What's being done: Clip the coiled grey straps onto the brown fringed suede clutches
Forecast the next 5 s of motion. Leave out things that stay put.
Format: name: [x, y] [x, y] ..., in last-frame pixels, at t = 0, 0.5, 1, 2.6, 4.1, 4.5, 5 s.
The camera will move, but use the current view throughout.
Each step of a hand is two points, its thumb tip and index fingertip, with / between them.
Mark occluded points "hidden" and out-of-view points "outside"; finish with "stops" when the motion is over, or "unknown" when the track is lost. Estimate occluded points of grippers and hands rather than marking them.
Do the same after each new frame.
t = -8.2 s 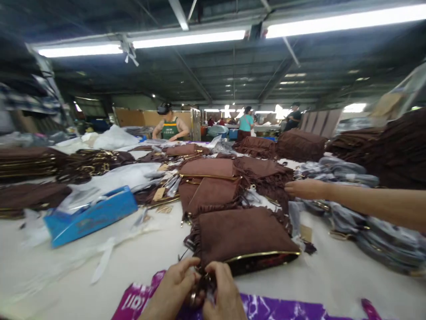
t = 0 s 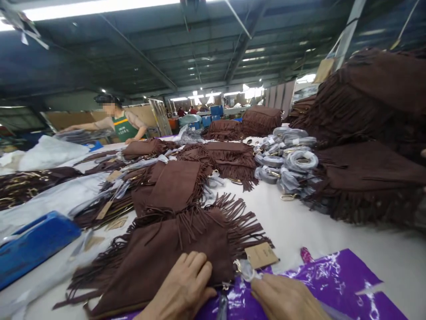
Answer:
brown fringed suede clutch: [174, 260] [175, 254] [175, 254] [182, 237] [185, 238] stops
left hand: [211, 284]/[212, 276] [216, 265]/[217, 269] [197, 289]/[207, 285] [206, 231]/[212, 228] [215, 232]/[220, 216] [216, 229]/[219, 215] [215, 228]/[218, 217]

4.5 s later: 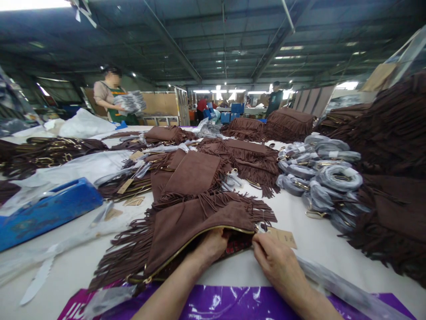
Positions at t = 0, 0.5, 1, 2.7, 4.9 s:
left hand: [229, 229]/[233, 216] [228, 228]/[231, 217] [226, 219]/[227, 212] [229, 225]/[237, 217] [295, 192]/[300, 199]

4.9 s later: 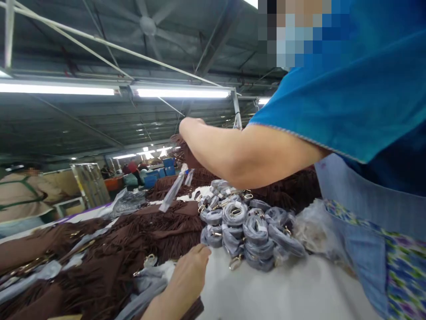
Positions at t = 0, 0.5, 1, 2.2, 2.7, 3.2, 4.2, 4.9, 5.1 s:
coiled grey strap: [234, 213] [233, 220] outside outside outside outside outside outside outside
left hand: [201, 262]/[210, 264] [243, 225]/[238, 225] outside outside outside outside outside outside outside

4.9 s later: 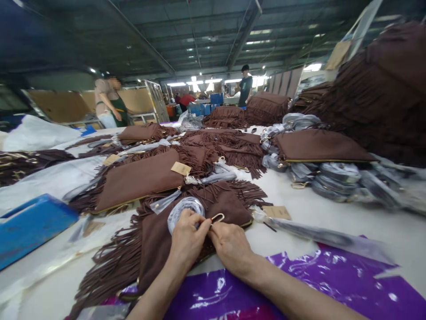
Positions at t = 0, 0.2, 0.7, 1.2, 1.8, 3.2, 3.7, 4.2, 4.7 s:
coiled grey strap: [186, 217] [188, 217] [192, 218] [188, 217] [189, 217] hidden hidden [194, 217] [192, 216]
left hand: [208, 219]/[209, 229] [209, 218]/[208, 226] [216, 220]/[217, 231] [214, 225]/[216, 211] [215, 220]/[220, 231] unknown
right hand: [210, 229]/[211, 236] [210, 234]/[211, 236] [226, 218]/[223, 218] [217, 222]/[213, 230] [220, 216]/[219, 223] unknown

